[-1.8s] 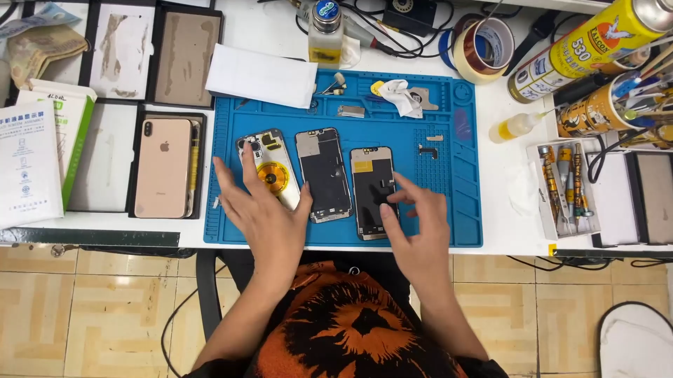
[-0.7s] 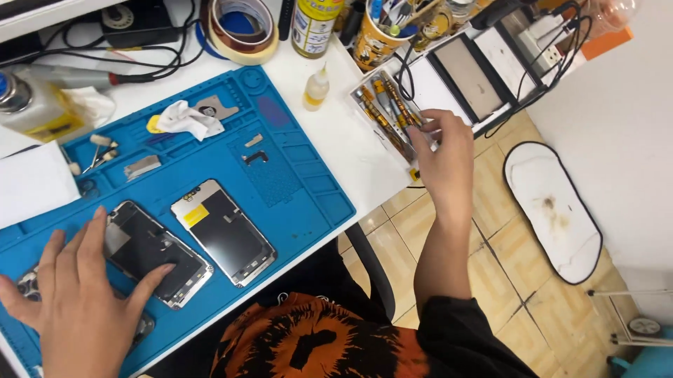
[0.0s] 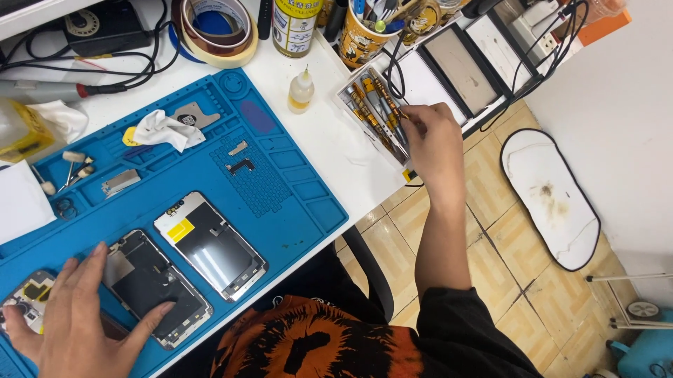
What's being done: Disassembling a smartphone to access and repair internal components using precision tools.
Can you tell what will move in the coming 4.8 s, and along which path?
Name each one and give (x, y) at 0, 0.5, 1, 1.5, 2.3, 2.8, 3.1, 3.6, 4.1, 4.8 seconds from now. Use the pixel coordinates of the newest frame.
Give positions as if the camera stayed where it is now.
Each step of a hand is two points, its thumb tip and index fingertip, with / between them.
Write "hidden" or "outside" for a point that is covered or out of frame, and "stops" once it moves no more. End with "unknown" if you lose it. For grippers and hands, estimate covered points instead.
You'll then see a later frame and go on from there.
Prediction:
silver and orange precision screwdriver: hidden hidden (374, 113) (370, 100) (33, 202) (24, 222) (32, 220) (47, 222) (56, 260) (36, 268)
left hand: (166, 309)/(100, 246) (165, 316)/(95, 258) (145, 346)/(82, 312) (173, 349)/(134, 342) (157, 340)/(122, 322) (148, 333)/(118, 314) (149, 331)/(122, 313) (151, 331)/(125, 312) (150, 333)/(123, 314) (146, 342)/(124, 325)
right hand: (405, 121)/(402, 108) (378, 130)/(374, 116) (354, 128)/(361, 125) (365, 104)/(367, 109) (45, 231)/outside (47, 243)/outside (51, 243)/(2, 197) (66, 244)/(13, 204) (79, 271)/(19, 281) (29, 288)/outside

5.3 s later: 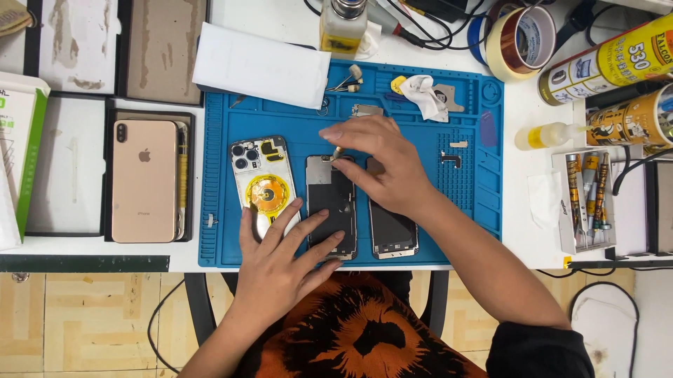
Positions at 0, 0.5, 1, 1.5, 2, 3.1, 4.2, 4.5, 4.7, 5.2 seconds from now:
silver and orange precision screwdriver: (339, 150) (339, 149) (340, 153) (338, 153) (338, 150) (392, 170) (379, 169) (385, 169) (395, 162) (420, 140)
left hand: (340, 259)/(339, 236) (328, 250)/(326, 223) (301, 235)/(302, 208) (299, 237)/(310, 220) (337, 259)/(336, 237) (332, 256)/(336, 234) stops
right hand: (335, 161)/(332, 139) (337, 160)/(332, 138) (331, 169)/(331, 142) (343, 164)/(331, 142) (338, 162)/(332, 139) (371, 165)/(361, 146) (380, 157)/(357, 149) (380, 164)/(365, 155) (376, 164)/(366, 154) (395, 142)/(392, 134)

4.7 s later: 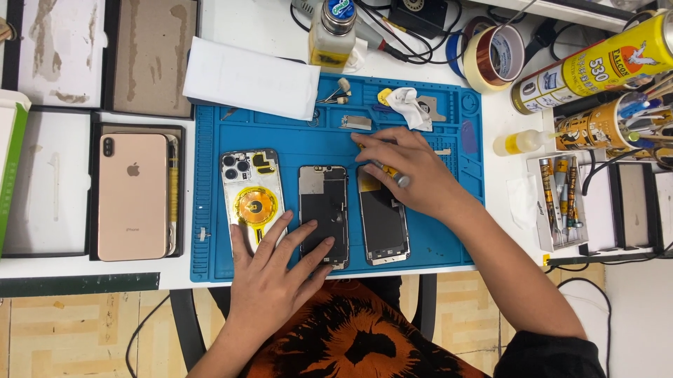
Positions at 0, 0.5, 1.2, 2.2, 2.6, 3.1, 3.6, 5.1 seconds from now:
silver and orange precision screwdriver: (385, 168) (411, 146) (346, 137) (342, 143) (343, 142) hidden hidden (339, 176)
left hand: (325, 263)/(328, 241) (326, 262)/(328, 239) (328, 255)/(326, 234) (327, 258)/(327, 236) (328, 256)/(326, 237) (327, 258)/(325, 239) (331, 272)/(333, 248) (291, 157)/(296, 147)
right hand: (367, 171)/(357, 161) (387, 149)/(384, 141) (334, 152)/(352, 112) (330, 157)/(344, 118) (330, 157)/(344, 118) (324, 175)/(316, 162) (327, 184)/(316, 161) (331, 184)/(323, 159)

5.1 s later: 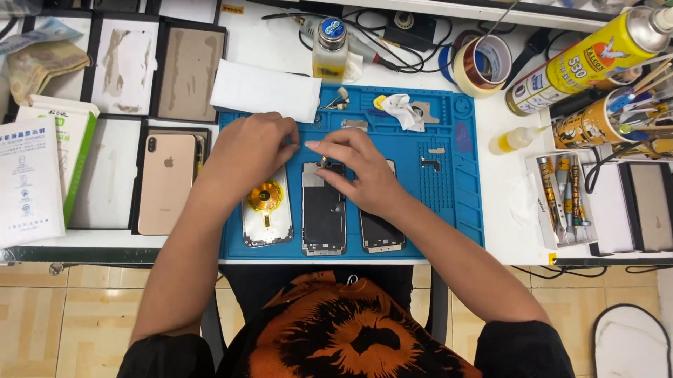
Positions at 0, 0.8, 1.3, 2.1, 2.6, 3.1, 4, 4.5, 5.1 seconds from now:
silver and orange precision screwdriver: (325, 160) (338, 138) (358, 131) (465, 95) (464, 100) (465, 100) (463, 101) (463, 101) (458, 100)
left hand: (287, 147)/(292, 139) (298, 165)/(303, 156) (312, 161)/(315, 149) (340, 141)/(340, 136) (346, 138)/(348, 131) (344, 139)/(348, 131) (314, 147)/(346, 133) (326, 146)/(346, 135) (320, 139)/(348, 125)
right hand: (319, 169)/(310, 144) (339, 148)/(342, 108) (348, 138)/(372, 99) (453, 94)/(509, 70) (452, 99)/(509, 73) (456, 100)/(512, 75) (453, 101)/(507, 74) stops

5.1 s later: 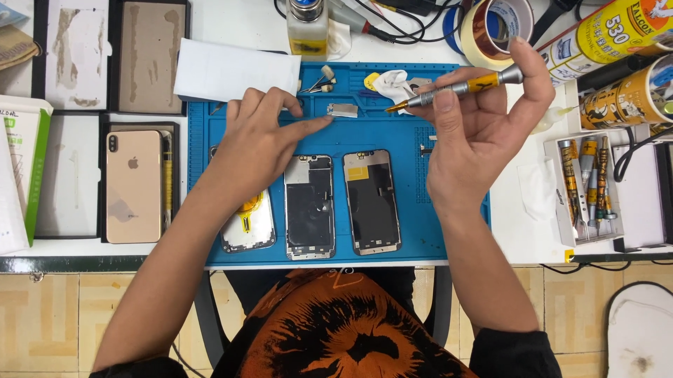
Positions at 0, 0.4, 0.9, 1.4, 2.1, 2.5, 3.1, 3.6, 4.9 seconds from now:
silver and orange precision screwdriver: (456, 89) (454, 91) (452, 92) (447, 92) (311, 132) (293, 129) (293, 130) hidden hidden
left hand: (297, 133)/(329, 116) (299, 144)/(335, 133) (296, 141)/(327, 121) (295, 139)/(324, 119) (302, 249)/(294, 220) (306, 259)/(297, 231) (308, 258)/(299, 230) (306, 259)/(297, 230) (307, 265)/(301, 234)
right hand: (447, 88)/(518, 53) (444, 90)/(513, 52) (441, 93)/(509, 53) (438, 89)/(504, 51) (305, 138)/(310, 88) (289, 136)/(291, 89) (288, 139)/(289, 96) (280, 166)/(269, 145) (279, 174)/(261, 156)

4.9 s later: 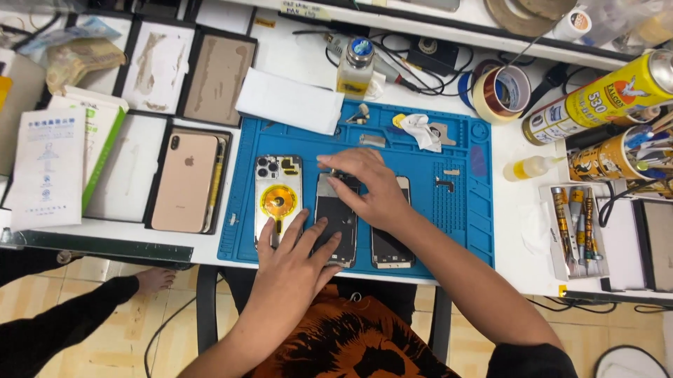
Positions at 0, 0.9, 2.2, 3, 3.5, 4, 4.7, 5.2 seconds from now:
silver and orange precision screwdriver: hidden (336, 163) (363, 150) (427, 121) (466, 120) stops
left hand: (338, 267)/(336, 237) (342, 267)/(335, 237) (334, 191)/(328, 185) (321, 177)/(319, 175) (354, 150)/(350, 148) (353, 150)/(350, 149) (348, 156)/(356, 151) (337, 158)/(351, 149)
right hand: (331, 180)/(322, 161) (331, 175)/(326, 151) (355, 152)/(379, 112) (412, 124)/(458, 89) (453, 120)/(503, 91) stops

